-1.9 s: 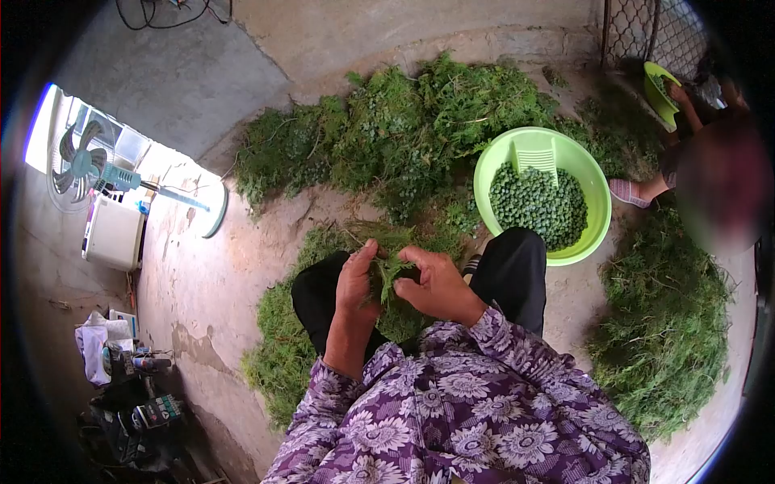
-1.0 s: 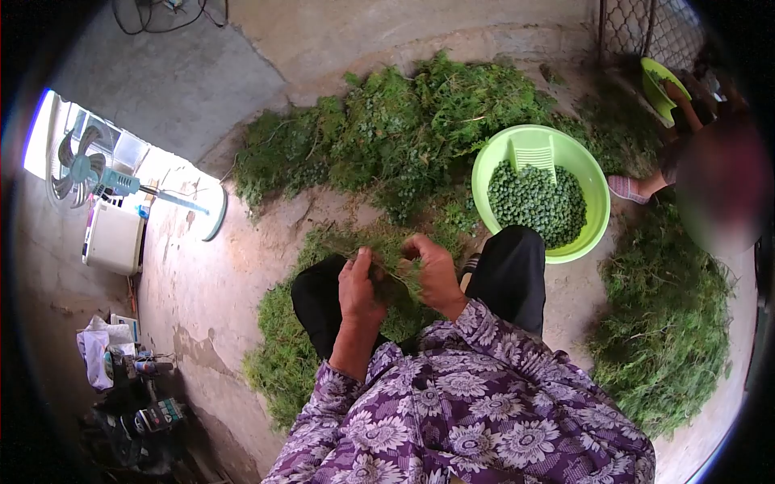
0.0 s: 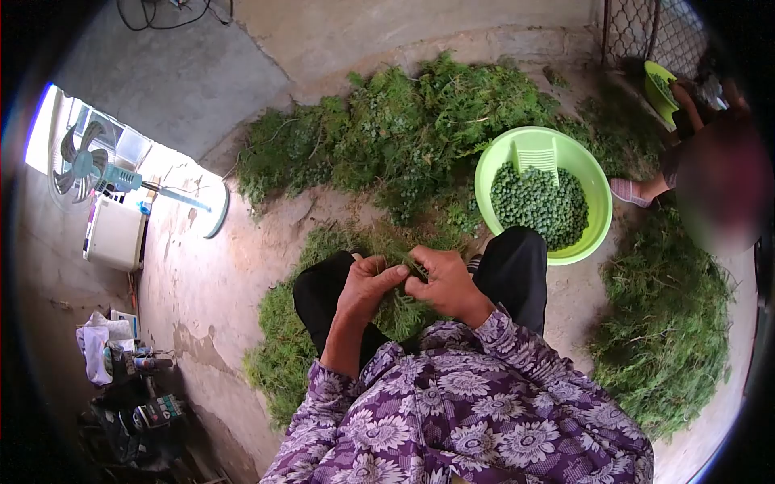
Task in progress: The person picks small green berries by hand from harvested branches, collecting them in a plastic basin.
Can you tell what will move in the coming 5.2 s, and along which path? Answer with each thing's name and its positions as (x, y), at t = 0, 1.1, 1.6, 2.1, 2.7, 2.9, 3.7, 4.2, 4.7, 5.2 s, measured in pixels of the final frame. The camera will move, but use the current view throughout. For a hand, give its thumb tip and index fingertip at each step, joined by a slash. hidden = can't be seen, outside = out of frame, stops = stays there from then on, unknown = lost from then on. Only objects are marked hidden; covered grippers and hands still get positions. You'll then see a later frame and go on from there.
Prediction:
feathery green cypress sprig: (397, 281) (359, 284) (361, 280) (341, 273) (364, 279) (367, 280) (362, 278) (378, 277) (384, 260) (342, 282)
left hand: (403, 268)/(398, 272) (352, 250)/(359, 264) (343, 242)/(356, 256) (321, 242)/(334, 263) (354, 249)/(369, 248) (358, 245)/(372, 250) (352, 240)/(367, 251) (374, 245)/(379, 255) (368, 242)/(379, 251) (334, 255)/(352, 265)
right hand: (410, 280)/(414, 266) (383, 306)/(385, 287) (387, 292)/(388, 292) (406, 269)/(396, 277) (381, 301)/(382, 284) (385, 301)/(386, 287) (392, 279)/(387, 273) (389, 294)/(389, 274) (389, 302)/(383, 293) (555, 186)/(562, 170)

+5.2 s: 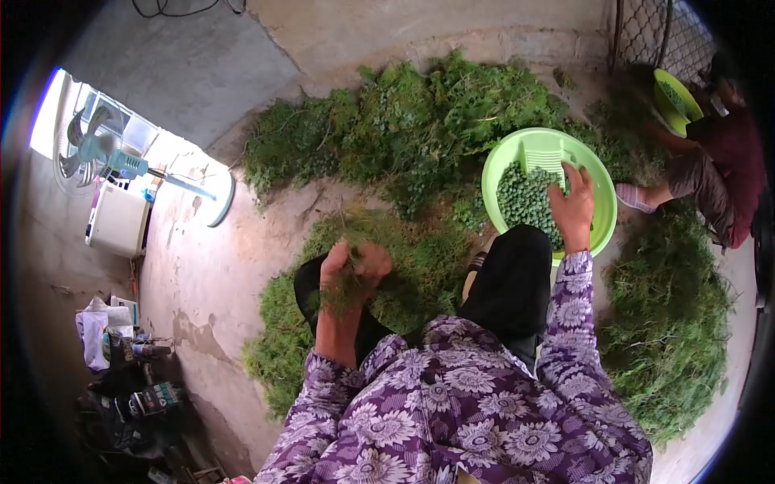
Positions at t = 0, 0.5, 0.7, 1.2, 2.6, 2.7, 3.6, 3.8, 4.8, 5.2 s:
feathery green cypress sprig: (349, 269) (411, 275) (416, 279) (428, 246) (412, 237) (412, 236) (394, 232) (387, 233) (401, 237) (392, 237)
left hand: (341, 241)/(359, 252) (426, 266)/(412, 280) (431, 278)/(413, 284) (425, 277)/(402, 276) (381, 239)/(381, 252) (383, 239)/(384, 252) (400, 244)/(397, 253) (390, 244)/(388, 255) (416, 255)/(416, 254) (397, 248)/(395, 261)
right hand: (563, 184)/(570, 169) (448, 224)/(446, 199) (432, 237)/(427, 213) (448, 219)/(440, 215) (463, 227)/(456, 224) (453, 229)/(447, 226) (428, 248)/(428, 237) (450, 236)/(450, 231) (428, 249)/(431, 242) (466, 222)/(459, 219)

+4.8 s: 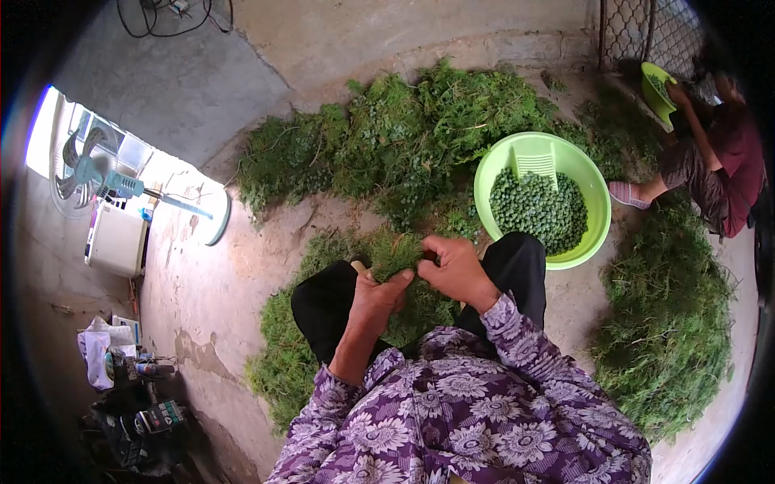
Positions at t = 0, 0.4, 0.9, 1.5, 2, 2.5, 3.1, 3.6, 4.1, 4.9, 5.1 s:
feathery green cypress sprig: (392, 254) (383, 255) (385, 254) (388, 255) (389, 249) (382, 266) (380, 262) (327, 249) hidden hidden hidden
left hand: (408, 271)/(408, 270) (389, 265)/(387, 278) (382, 259)/(380, 274) (399, 265)/(394, 276) (403, 259)/(401, 266) (337, 266)/(347, 272) (365, 275)/(374, 267) (322, 279)/(306, 235) (279, 332)/(264, 312) (371, 221)/(373, 204) (366, 234)/(368, 221)
right hand: (419, 264)/(422, 257) (456, 235)/(449, 233) (427, 249)/(424, 249) (418, 279)/(421, 262) (417, 266)/(424, 252) (547, 191)/(550, 185) (505, 208)/(506, 205) (486, 219)/(477, 216) (497, 219)/(488, 216) (452, 257)/(453, 261) (455, 235)/(460, 237)

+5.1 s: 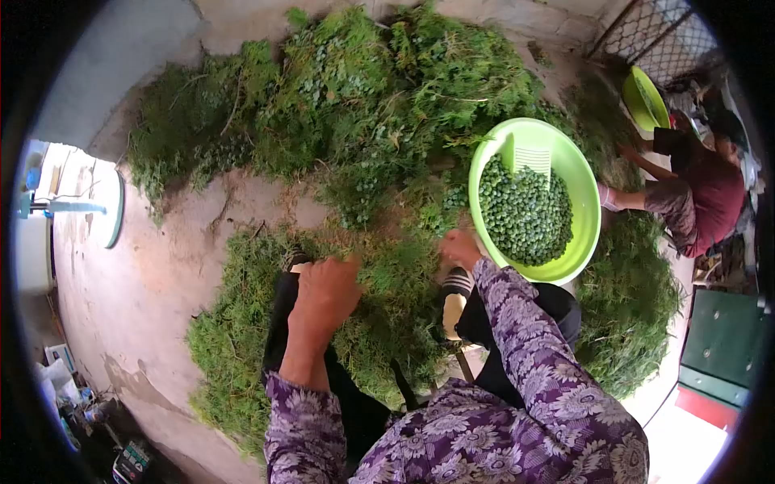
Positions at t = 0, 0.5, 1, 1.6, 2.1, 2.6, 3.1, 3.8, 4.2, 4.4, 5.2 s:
small cypress sprig with berries: (438, 213) (429, 208) (427, 211) (440, 189) (467, 179) (451, 166) (442, 165) (426, 161) (436, 169) (436, 180) (433, 179)
left hand: (353, 291)/(349, 263) (361, 280)/(360, 249) (375, 259)/(370, 232) (418, 205)/(416, 198) (435, 190)/(441, 185) (440, 184)/(437, 188) (436, 183)/(430, 188) (422, 178)/(422, 173) (427, 187)/(424, 192) (431, 203)/(428, 204) (439, 203)/(437, 203)
right hand: (441, 245)/(444, 246) (422, 222)/(428, 203) (440, 203)/(437, 195) (474, 181)/(470, 167) (495, 158)/(490, 146) (501, 159)/(496, 147) (468, 176)/(469, 158) (453, 173)/(439, 166) (487, 154)/(483, 149) (503, 153)/(494, 146) (458, 179)/(455, 176)

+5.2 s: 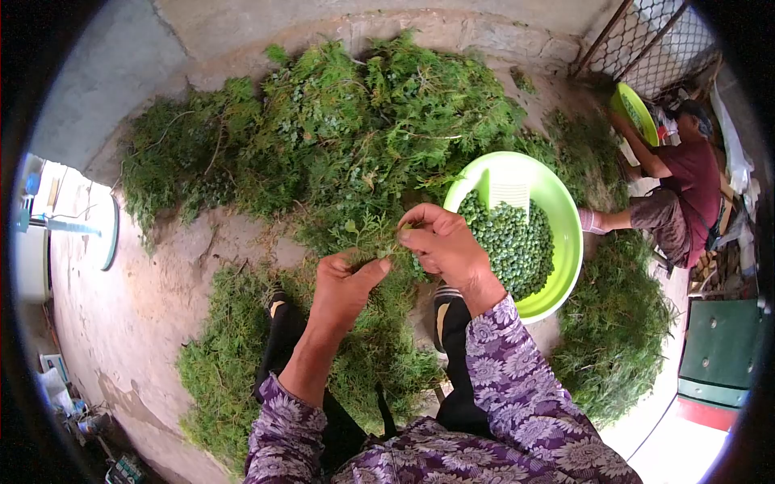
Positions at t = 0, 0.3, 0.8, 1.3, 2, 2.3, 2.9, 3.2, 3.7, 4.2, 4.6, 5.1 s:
small cypress sprig with berries: (379, 241) (370, 236) (359, 241) (363, 239) (382, 253) (387, 259) (382, 263) (396, 264) hidden hidden hidden hidden
left hand: (385, 263)/(383, 264) (386, 258)/(384, 259) (371, 259)/(372, 261) (378, 258)/(376, 268) (387, 280)/(381, 280) (386, 290)/(383, 291) (383, 287)/(364, 303) (382, 284)/(372, 302) (387, 371)/(379, 354) (373, 350)/(372, 343) (345, 333)/(345, 312) (334, 338)/(331, 314)
right hand: (403, 239)/(403, 235) (397, 224)/(399, 224) (408, 229)/(399, 227) (378, 256)/(388, 251) (427, 222)/(421, 220) (426, 212)/(418, 216) (386, 255)/(388, 259) (400, 225)/(402, 226) (516, 221)/(528, 203) (394, 275)/(396, 264) (338, 290)/(341, 282) (340, 290)/(342, 288)

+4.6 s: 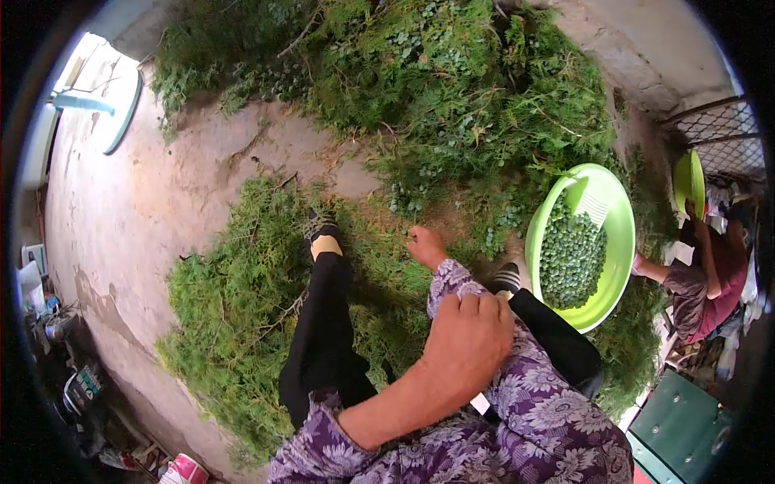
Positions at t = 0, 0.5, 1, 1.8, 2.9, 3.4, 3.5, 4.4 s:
woody cypress branch with berries: (496, 220) (496, 220) (496, 220) (499, 218) (569, 287) (573, 272) (562, 267) (550, 241)
left hand: (489, 330)/(495, 304) (475, 333)/(480, 302) (484, 340)/(489, 312) (478, 336)/(481, 311) (562, 272)/(535, 223) (589, 265)/(566, 256) (573, 254)/(560, 251) (555, 239)/(546, 225)
right hand: (409, 243)/(412, 235) (404, 242)/(406, 240) (467, 252)/(465, 256) (481, 237)/(486, 239) (586, 310)/(576, 295) (581, 306)/(571, 291) (574, 311)/(560, 294) (568, 278)/(564, 257)

